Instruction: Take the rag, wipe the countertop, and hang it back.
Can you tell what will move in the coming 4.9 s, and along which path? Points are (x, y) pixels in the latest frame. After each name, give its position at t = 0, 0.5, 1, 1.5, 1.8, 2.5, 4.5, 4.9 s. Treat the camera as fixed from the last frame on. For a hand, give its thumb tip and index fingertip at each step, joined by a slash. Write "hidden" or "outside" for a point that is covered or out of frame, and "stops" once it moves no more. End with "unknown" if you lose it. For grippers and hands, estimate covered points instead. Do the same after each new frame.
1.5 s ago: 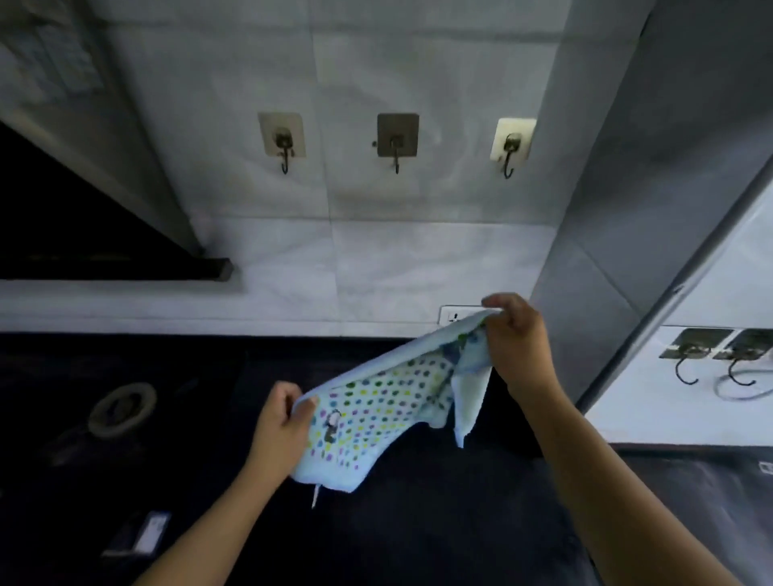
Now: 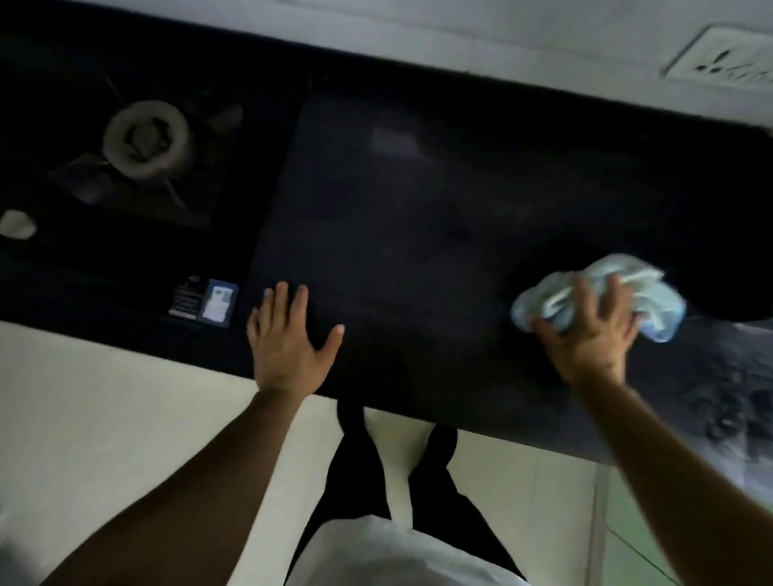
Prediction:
light blue dotted rag: (600, 298) (418, 288) (620, 277) (433, 303) (733, 358) (502, 288) (509, 412) (681, 410)
left hand: (337, 327)/(300, 290) (335, 326)/(297, 289) (336, 326)/(295, 288) (336, 325)/(297, 288) (335, 325)/(297, 288) (335, 326)/(298, 288) (464, 337)/(469, 319) (635, 343)/(649, 311)
right hand: (536, 321)/(572, 280) (413, 355)/(406, 308) (555, 287)/(623, 253) (466, 341)/(457, 313) (704, 399)/(727, 393) (539, 333)/(522, 305) (498, 383)/(496, 394) outside

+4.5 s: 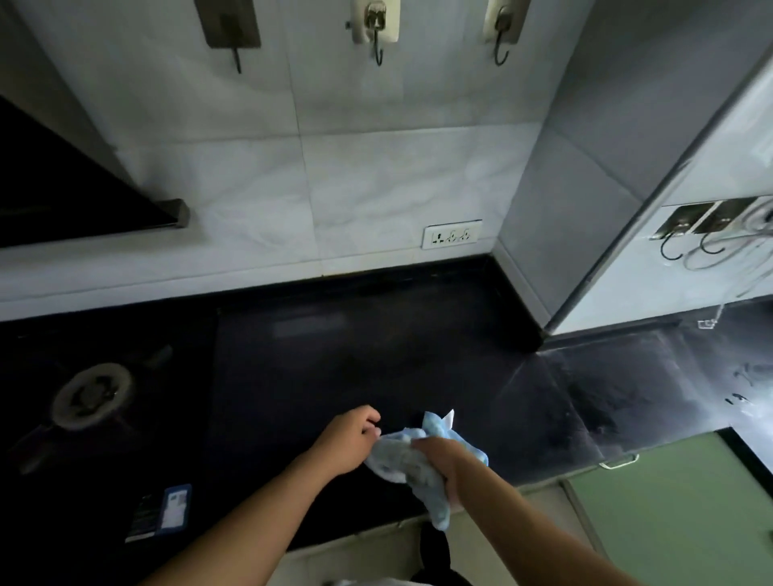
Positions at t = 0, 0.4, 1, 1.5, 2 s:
light blue dotted rag: (423, 462) (469, 397) (476, 282) (464, 232) (388, 216)
left hand: (378, 428)/(378, 416) (445, 378)/(446, 360) (464, 222)/(464, 219) (395, 243)/(384, 258) (417, 153)/(409, 155)
right hand: (409, 446)/(410, 453) (465, 349)/(475, 349) (463, 231)/(436, 226) (532, 120)/(527, 124) (418, 190)/(431, 196)

